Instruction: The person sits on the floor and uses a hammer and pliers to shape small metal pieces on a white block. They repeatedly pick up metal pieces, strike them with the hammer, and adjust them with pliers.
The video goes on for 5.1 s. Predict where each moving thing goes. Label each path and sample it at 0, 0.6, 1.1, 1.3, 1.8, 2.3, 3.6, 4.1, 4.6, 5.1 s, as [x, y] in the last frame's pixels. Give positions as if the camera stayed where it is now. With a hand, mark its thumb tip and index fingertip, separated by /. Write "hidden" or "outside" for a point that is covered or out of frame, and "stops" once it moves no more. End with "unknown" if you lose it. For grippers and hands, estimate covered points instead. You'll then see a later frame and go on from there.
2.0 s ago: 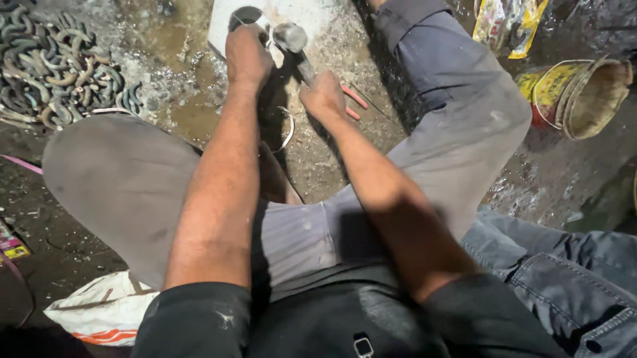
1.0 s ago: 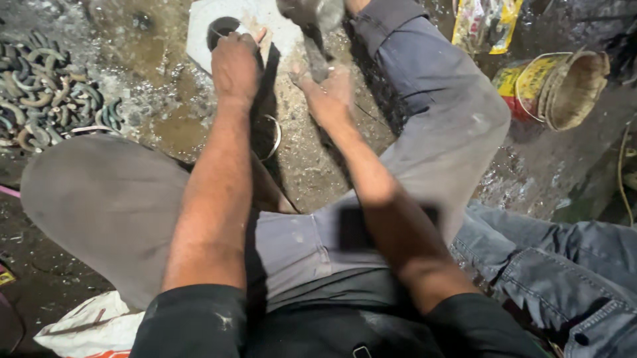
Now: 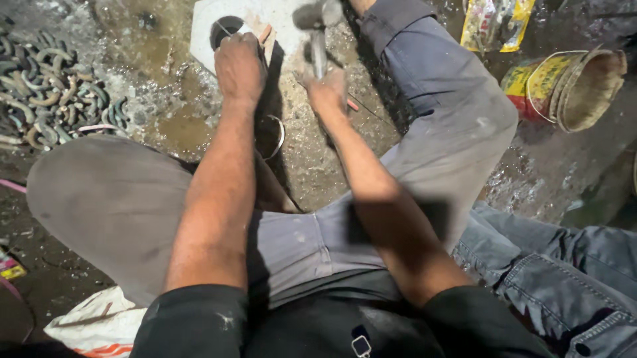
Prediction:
metal hammer: [317, 30] [299, 33] [354, 24] [287, 57] [354, 19] [289, 53] [317, 31] [319, 30] [315, 23] [298, 111]
small copper tube piece with wire core: [264, 34] [261, 35] [259, 34] [262, 38] [268, 38] [264, 47] [270, 43] [267, 42] [270, 40] [265, 47]
left hand: [250, 51]/[252, 49] [250, 48]/[252, 41] [257, 50]/[251, 47] [251, 45]/[255, 40] [263, 48]/[256, 40] [255, 51]/[253, 42] [261, 56]/[257, 48] [264, 55]/[253, 47] [263, 58]/[254, 50] [262, 48]/[256, 42]
right hand: [299, 71]/[310, 68] [296, 75]/[309, 80] [299, 45]/[321, 33] [300, 91]/[308, 88] [317, 59]/[330, 67] [285, 76]/[294, 76] [295, 71]/[315, 69] [294, 63]/[305, 61] [295, 65]/[306, 72] [309, 141]/[316, 135]

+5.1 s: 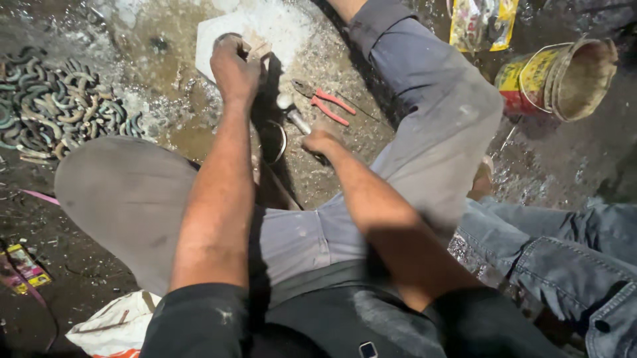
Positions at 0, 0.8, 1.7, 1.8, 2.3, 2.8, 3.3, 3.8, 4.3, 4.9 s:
metal hammer: [295, 115] [285, 136] [285, 136] [285, 136] [285, 136] [285, 136] [282, 136] [276, 29] [275, 20] [282, 20]
small copper tube piece with wire core: [255, 53] [240, 48] [232, 32] [220, 21] [265, 46] [219, 26] [248, 52] [253, 48] stops
left hand: [252, 54]/[246, 49] [232, 50]/[220, 39] outside [195, 11]/outside [237, 18]/outside [211, 20]/[215, 14] [241, 51]/[239, 47] [240, 53]/[241, 49] [243, 53]/[240, 51] [241, 51]/[236, 49]
right hand: [307, 142]/[314, 137] [251, 52]/[254, 49] [240, 47]/[238, 39] [237, 43]/[236, 34] [272, 47]/[276, 44] [285, 124]/[290, 113] [292, 135]/[290, 132] [265, 53]/[273, 54] [268, 49]/[276, 42] [272, 40]/[308, 36]

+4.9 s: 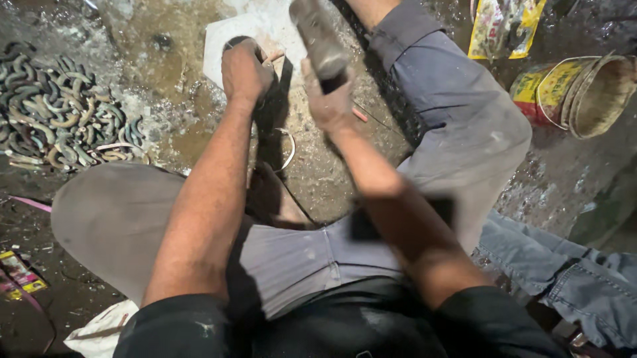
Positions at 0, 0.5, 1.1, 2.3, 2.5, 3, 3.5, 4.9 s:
metal hammer: [320, 44] [322, 21] [350, 17] [302, 53] [301, 63] [299, 70] [304, 121] [304, 121]
small copper tube piece with wire core: [274, 57] [276, 56] [273, 56] [273, 55] [275, 55] [273, 52] [303, 52] [246, 64]
left hand: [265, 63]/[260, 61] [268, 64]/[262, 60] [263, 62]/[258, 60] [267, 62]/[262, 61] [266, 61]/[260, 58] [267, 61]/[260, 59] [299, 71]/[307, 68] unknown
right hand: [306, 62]/[341, 56] [310, 49]/[327, 66] [321, 56]/[316, 37] [296, 67]/[318, 62] [294, 73]/[307, 83] [301, 91]/[310, 91] [321, 73]/[319, 66] [257, 69]/[260, 61]

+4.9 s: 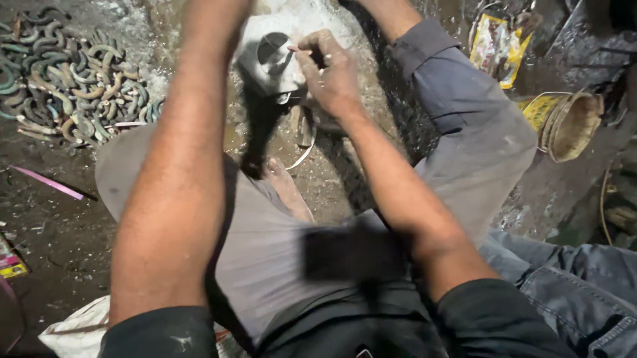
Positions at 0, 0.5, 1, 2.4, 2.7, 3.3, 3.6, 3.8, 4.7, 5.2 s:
metal hammer: [309, 127] [309, 127] [309, 127] [309, 127] [309, 127] [309, 127] [304, 132] [300, 129] [308, 58] [312, 134]
small copper tube piece with wire core: [294, 49] [293, 63] [292, 80] [293, 79] [301, 72] [331, 17] [313, 27] [294, 46] [293, 51] [332, 40]
right hand: [303, 55]/[306, 48] [296, 70]/[301, 66] [295, 79]/[300, 74] [301, 68]/[305, 71] [300, 69]/[311, 74] [329, 122]/[330, 115] [323, 132]/[320, 125] [312, 136]/[321, 128] [315, 63]/[321, 62] [325, 99]/[326, 95]

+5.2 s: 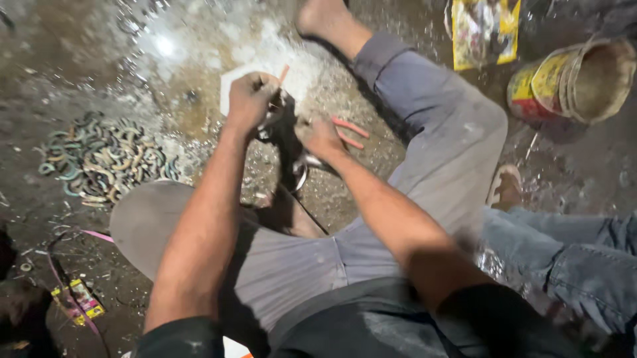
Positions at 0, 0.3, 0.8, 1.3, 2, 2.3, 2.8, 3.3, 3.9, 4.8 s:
metal hammer: [311, 159] [320, 183] stops
red-handled pliers: [343, 130] [343, 130] [343, 130] [343, 130] [336, 127] [332, 126] [327, 129] [313, 136] stops
small copper tube piece with wire core: [283, 76] [277, 94] [267, 118] [266, 119] [292, 113] [281, 99] [278, 97] [264, 107] [269, 117] [271, 115]
left hand: [275, 84]/[275, 89] [274, 109]/[279, 113] [191, 114]/[193, 113] [259, 118]/[263, 110] [290, 126]/[292, 112] [280, 112]/[283, 100] [278, 106]/[277, 94] [267, 113]/[262, 104] [267, 123]/[265, 112] [267, 122]/[263, 112]
right hand: [300, 127]/[302, 122] [282, 103]/[281, 94] [275, 121]/[275, 112] [267, 132]/[272, 121] [318, 108]/[320, 105] [329, 135]/[344, 116] [326, 134]/[336, 132] [319, 162]/[320, 149] [318, 160]/[333, 150] [317, 166]/[327, 150]

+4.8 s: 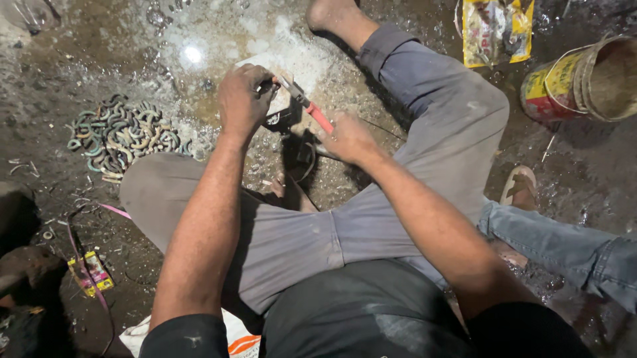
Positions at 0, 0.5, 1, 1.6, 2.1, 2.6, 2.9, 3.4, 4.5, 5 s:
red-handled pliers: [312, 108] [311, 103] [310, 94] [306, 100] [307, 102] [310, 104] [310, 105] [309, 104] [283, 123] [283, 158]
small copper tube piece with wire core: [276, 81] [273, 74] [274, 76] [274, 78] [273, 77] [268, 72] [270, 75] [269, 76] [255, 68] hidden
left hand: [272, 87]/[268, 78] [274, 80]/[270, 70] [272, 81]/[275, 72] [274, 83]/[279, 77] [273, 82]/[275, 76] [266, 78]/[266, 70] [268, 79]/[268, 72] [268, 82]/[267, 75] [245, 55]/[253, 60] [163, 34]/[177, 38]
right hand: [317, 134]/[328, 122] [318, 129]/[322, 113] [319, 125]/[318, 103] [318, 134]/[307, 105] [319, 131]/[309, 107] [312, 131]/[320, 120] [311, 130]/[322, 118] [311, 131]/[322, 115] [280, 137]/[280, 143] [277, 168]/[276, 167]

